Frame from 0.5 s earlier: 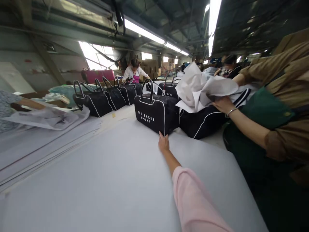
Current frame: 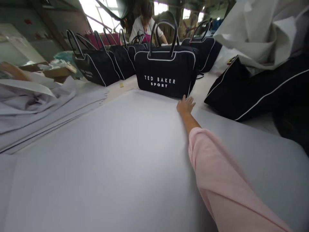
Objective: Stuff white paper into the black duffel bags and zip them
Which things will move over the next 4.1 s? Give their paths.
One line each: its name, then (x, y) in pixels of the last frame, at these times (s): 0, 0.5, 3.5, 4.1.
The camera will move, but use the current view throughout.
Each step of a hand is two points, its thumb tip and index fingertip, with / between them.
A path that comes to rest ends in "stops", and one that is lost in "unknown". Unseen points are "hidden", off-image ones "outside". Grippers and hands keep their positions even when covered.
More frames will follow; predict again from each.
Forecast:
right hand: (181, 101)/(187, 96) outside/(146, 224) unknown

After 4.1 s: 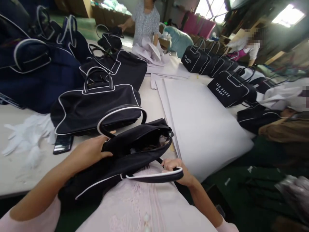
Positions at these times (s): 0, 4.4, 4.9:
empty black duffel bag with white piping: (123, 158) hidden (170, 157)
right hand: (164, 176)/(178, 176) (225, 189)/(219, 187) (218, 171)/(213, 169)

